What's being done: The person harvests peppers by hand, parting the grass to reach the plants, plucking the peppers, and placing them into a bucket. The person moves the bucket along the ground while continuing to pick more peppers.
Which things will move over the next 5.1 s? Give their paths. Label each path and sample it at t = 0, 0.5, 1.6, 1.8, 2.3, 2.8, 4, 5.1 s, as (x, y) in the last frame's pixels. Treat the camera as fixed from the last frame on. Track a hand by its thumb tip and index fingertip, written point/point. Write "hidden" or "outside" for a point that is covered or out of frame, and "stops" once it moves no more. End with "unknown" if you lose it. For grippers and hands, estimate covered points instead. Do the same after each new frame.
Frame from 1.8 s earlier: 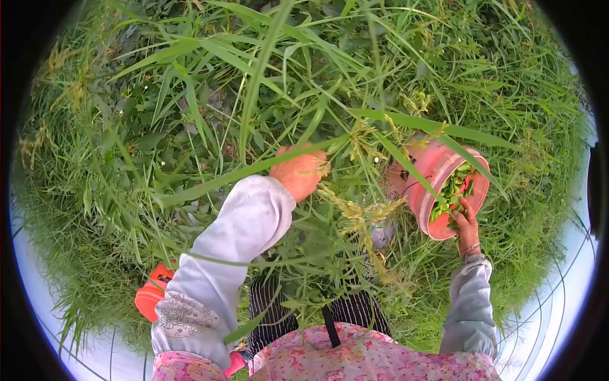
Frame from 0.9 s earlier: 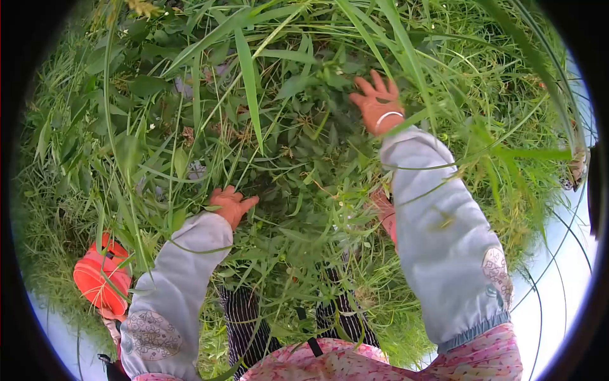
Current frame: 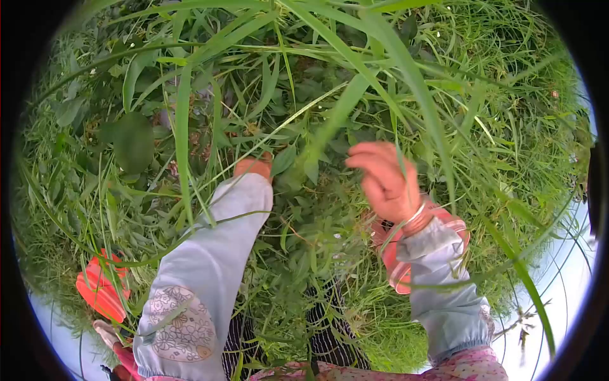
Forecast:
left hand: (265, 181)/(266, 171) (210, 152)/(216, 142) (287, 169)/(293, 157) (285, 199)/(291, 189) (327, 146)/(328, 137) (315, 183)/(318, 177) (234, 166)/(233, 162) (258, 168)/(257, 160)
right hand: (368, 177)/(353, 161) (272, 160)/(281, 140) (339, 148)/(334, 138) (342, 140)/(337, 131) (328, 150)/(324, 145) (320, 152)/(318, 150) (329, 163)/(316, 152) (331, 100)/(325, 97)

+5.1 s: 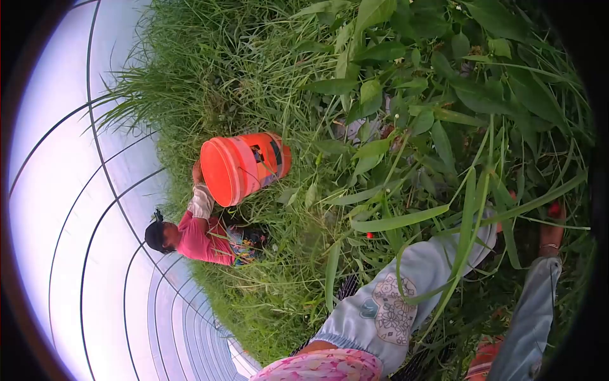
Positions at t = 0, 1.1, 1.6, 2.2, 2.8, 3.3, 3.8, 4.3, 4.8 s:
handful of green peppers: hidden hidden hidden hidden hidden (492, 280) (507, 258) (500, 274) (492, 226)
left hand: (526, 233)/(528, 226) (527, 228)/(530, 219) (512, 230)/(517, 220) (504, 222)/(508, 218) (498, 263)/(499, 251) (492, 285)/(496, 274) (501, 261)/(510, 251) (495, 278)/(498, 268) (512, 216)/(506, 213)
right hand: (561, 208)/(559, 200) (532, 207)/(532, 205) (520, 230)/(522, 228) (514, 249)/(513, 241) (520, 251)/(518, 244) (510, 250)/(509, 250) (511, 260)/(510, 254) (510, 255)/(511, 250) (527, 223)/(531, 215)

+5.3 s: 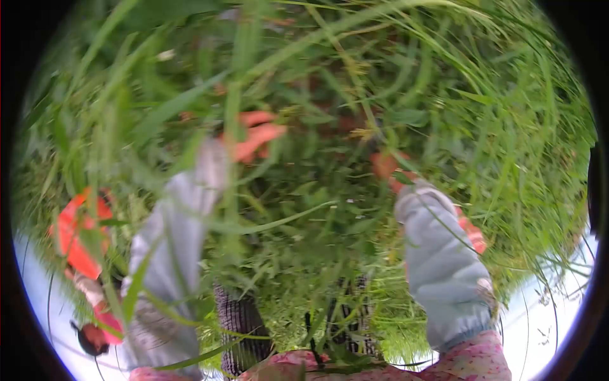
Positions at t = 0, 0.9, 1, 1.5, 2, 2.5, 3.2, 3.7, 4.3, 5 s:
handful of green peppers: (322, 193) (438, 308) (428, 289) (465, 293) hidden hidden hidden hidden hidden hidden
left hand: (282, 126)/(273, 120) (425, 326)/(454, 301) (423, 320)/(454, 289) (462, 316)/(480, 303) (322, 217)/(315, 177) (331, 222)/(323, 200) (322, 195)/(325, 184) (293, 205)/(300, 199) (293, 205)/(314, 201) (222, 48)/(249, 34)
right hand: (369, 140)/(369, 130) (454, 278)/(432, 266) (430, 271)/(415, 249) (463, 297)/(454, 276) (434, 247)/(434, 225) (322, 264)/(316, 240) (310, 277)/(310, 254) (347, 186)/(340, 174) (406, 207)/(407, 186) (421, 83)/(416, 67)

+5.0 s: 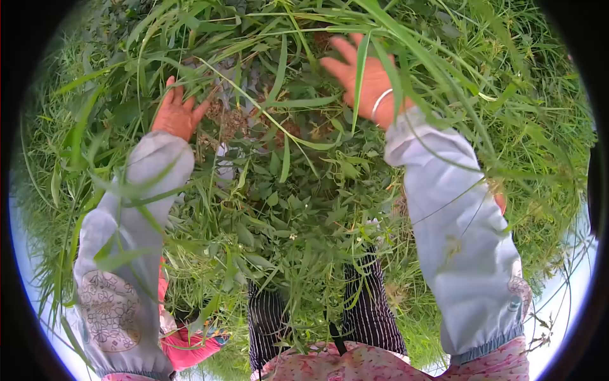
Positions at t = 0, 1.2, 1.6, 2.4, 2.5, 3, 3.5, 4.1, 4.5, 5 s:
left hand: (187, 118)/(203, 98) (90, 76)/(99, 59) (89, 63)/(97, 51) (77, 85)/(88, 75) (69, 97)/(80, 81) (284, 202)/(297, 177) (316, 135)/(332, 117) (297, 119)/(328, 110) outside (149, 45)/(171, 17)
right hand: (339, 70)/(331, 57) (401, 152)/(385, 111) (385, 154)/(381, 137) (338, 39)/(390, 37) outside (158, 20)/(154, 21) outside (209, 18)/outside (332, 71)/(329, 35) (354, 186)/(365, 162)

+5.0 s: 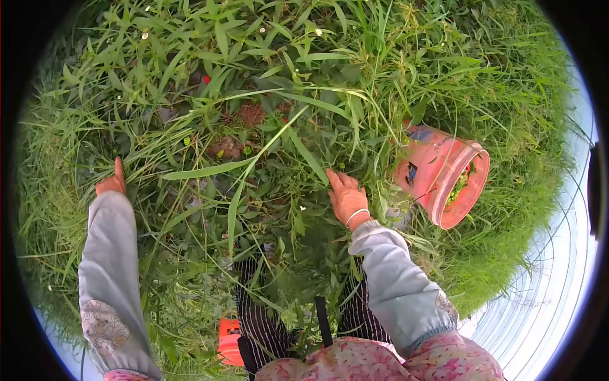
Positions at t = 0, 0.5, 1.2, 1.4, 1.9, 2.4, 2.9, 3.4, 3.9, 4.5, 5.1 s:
small bunch of green peppers: hidden hidden hidden hidden hidden hidden hidden hidden hidden (232, 212) (216, 227)
left hand: (115, 188)/(114, 157) (158, 145)/(157, 132) (223, 214)/(228, 207) (236, 184)/(236, 179) (221, 173)/(221, 173) (216, 200)/(220, 190) (230, 208)/(229, 197) (234, 174)/(236, 180) (230, 171)/(232, 171) (220, 204)/(223, 202) (214, 222)/(208, 215)
right hand: (333, 197)/(331, 172) (330, 213)/(326, 187) (280, 230)/(266, 213) (281, 233)/(270, 221) (275, 232)/(267, 220) (265, 210)/(255, 202) (257, 209)/(249, 203) stops

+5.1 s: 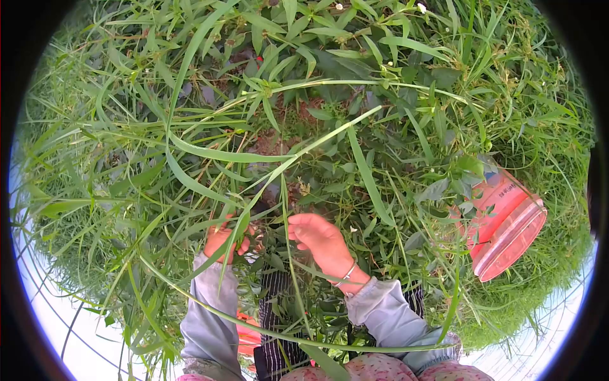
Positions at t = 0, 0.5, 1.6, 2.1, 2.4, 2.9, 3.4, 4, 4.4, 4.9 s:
left hand: (242, 225)/(238, 212) (270, 226)/(269, 194) (329, 123)/(330, 104) (353, 215)/(360, 208) (339, 217)/(353, 209) (391, 145)/(390, 133) (391, 215)/(389, 200) (372, 243)/(373, 233) (372, 245)/(377, 233) (369, 239)/(382, 227)
right hand: (296, 230)/(290, 222) (308, 224)/(303, 216) (347, 202)/(342, 190) (385, 204)/(387, 185) (366, 233)/(367, 213) (348, 250)/(347, 228) (371, 299)/(369, 288) (459, 191)/(453, 172) (465, 198)/(456, 178) (406, 249)/(398, 237)

